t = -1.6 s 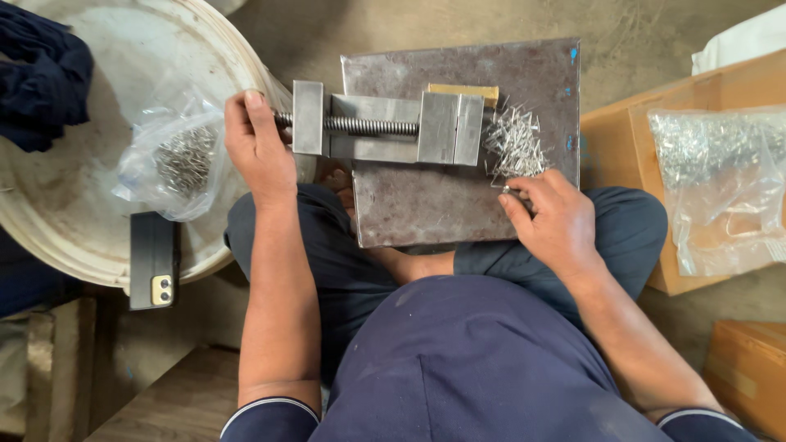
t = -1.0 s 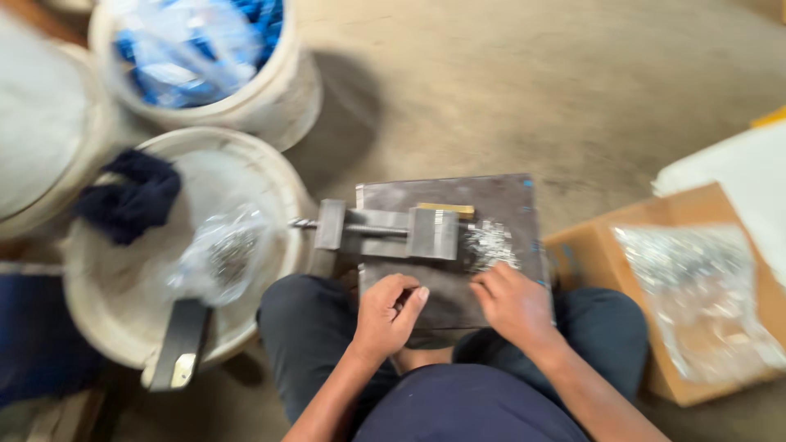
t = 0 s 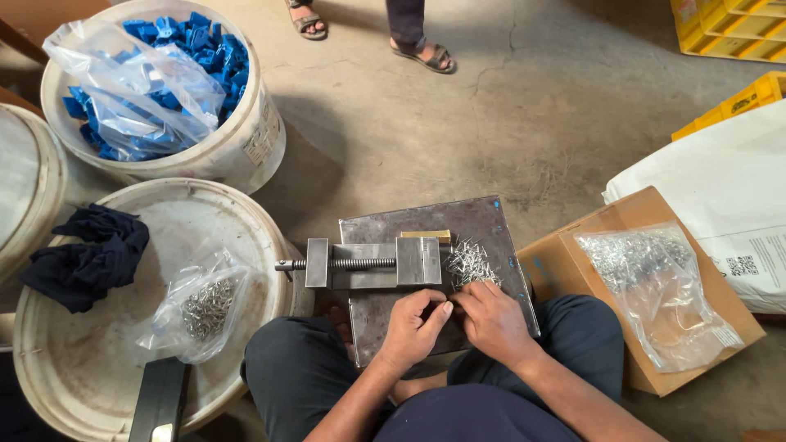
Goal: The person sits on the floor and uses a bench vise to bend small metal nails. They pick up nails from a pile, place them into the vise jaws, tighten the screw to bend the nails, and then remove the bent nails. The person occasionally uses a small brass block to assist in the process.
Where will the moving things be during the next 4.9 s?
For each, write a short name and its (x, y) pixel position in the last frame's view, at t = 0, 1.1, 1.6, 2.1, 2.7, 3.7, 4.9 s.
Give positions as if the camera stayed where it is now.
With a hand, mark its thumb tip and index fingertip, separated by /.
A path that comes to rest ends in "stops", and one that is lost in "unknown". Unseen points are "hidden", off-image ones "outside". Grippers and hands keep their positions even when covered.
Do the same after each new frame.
small metal nail: hidden hidden hidden hidden (444, 296) (439, 281) hidden
left hand: (448, 305)/(444, 302) (436, 290)/(428, 285) (405, 291)/(403, 284) (411, 283)/(414, 282) (423, 301)/(423, 283) (436, 287)/(433, 280) (428, 272)/(426, 269)
right hand: (465, 310)/(456, 297) (456, 311)/(463, 306) (456, 298)/(455, 286) (435, 293)/(432, 276) (445, 299)/(443, 289) (447, 284)/(445, 276) (466, 257)/(464, 252)

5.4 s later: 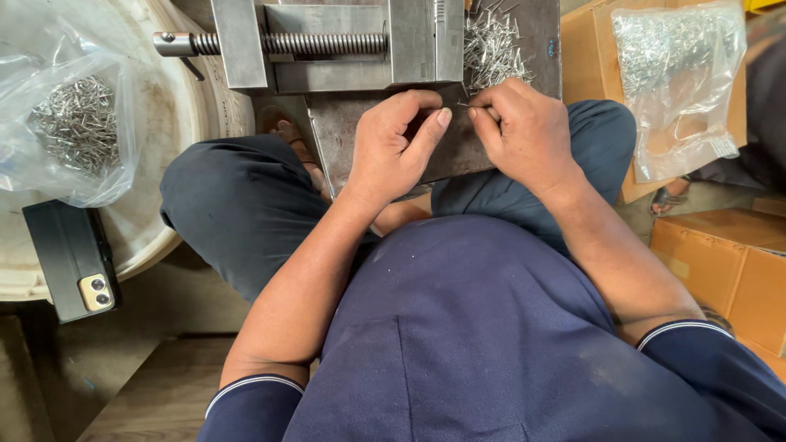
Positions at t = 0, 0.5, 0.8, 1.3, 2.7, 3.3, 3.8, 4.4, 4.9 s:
small metal nail: (464, 106) (464, 111) (467, 112) (460, 117) (453, 117) (447, 142) (452, 108) (434, 41) hidden
left hand: (447, 114)/(438, 105) (449, 121)/(441, 108) (452, 126)/(444, 113) (456, 124)/(457, 106) (447, 127)/(442, 131) (446, 149)/(434, 165) (436, 137)/(437, 156) (435, 133)/(443, 146) (433, 130)/(449, 129)
right hand: (472, 110)/(476, 107) (474, 111)/(482, 107) (476, 108)/(482, 106) (477, 109)/(474, 114) (474, 118)/(466, 111) (453, 142)/(452, 136) (469, 96)/(470, 91) (447, 39)/(448, 38) (436, 139)/(440, 120)

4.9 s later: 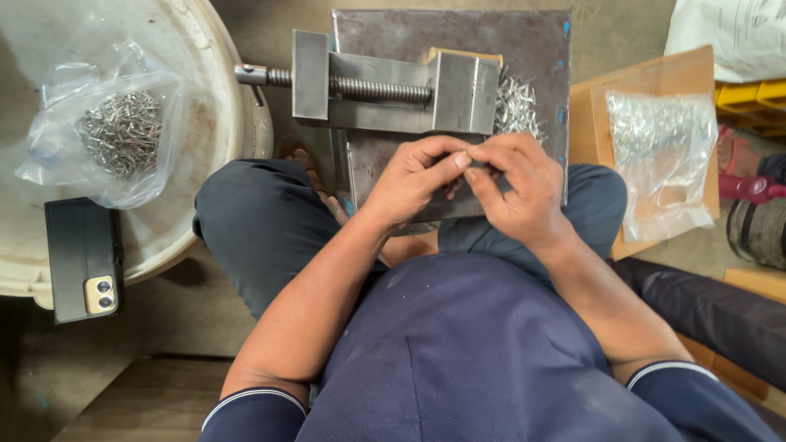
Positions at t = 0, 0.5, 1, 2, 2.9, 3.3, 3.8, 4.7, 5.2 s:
small metal nail: hidden hidden hidden hidden (492, 157) (482, 160) (487, 86) hidden hidden
left hand: (464, 156)/(477, 157) (463, 164)/(476, 163) (460, 148)/(468, 159) (469, 161)/(473, 157) (479, 171)/(480, 151) (475, 161)/(476, 174) (476, 169)/(478, 161) (479, 166)/(480, 156) (481, 170)/(484, 154)
right hand: (469, 164)/(477, 148) (478, 162)/(479, 157) (488, 147)/(497, 144) (523, 132)/(526, 129) (510, 154)/(505, 157) (489, 165)/(494, 156) (497, 86)/(503, 87) (511, 163)/(515, 156) (513, 160)/(509, 162)

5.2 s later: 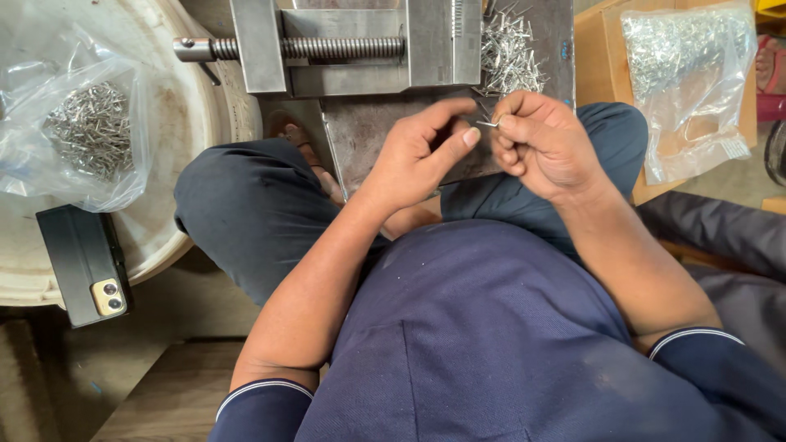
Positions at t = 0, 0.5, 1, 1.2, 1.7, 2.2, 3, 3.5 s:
small metal nail: (486, 124) (470, 117) (462, 53) (461, 50) (460, 46) (458, 48) hidden hidden
left hand: (472, 136)/(475, 117) (457, 128)/(467, 134) (465, 140)/(467, 130) (466, 142)/(468, 132) (467, 144)/(469, 133) (467, 142)/(467, 131) (464, 131)/(464, 123) (489, 149)/(482, 136)
right hand: (509, 119)/(504, 122) (481, 112)/(487, 106) (472, 49)/(479, 44) (473, 44)/(482, 42) (471, 41)/(479, 36) (473, 52)/(473, 44) (491, 125)/(491, 114) (494, 114)/(498, 108)

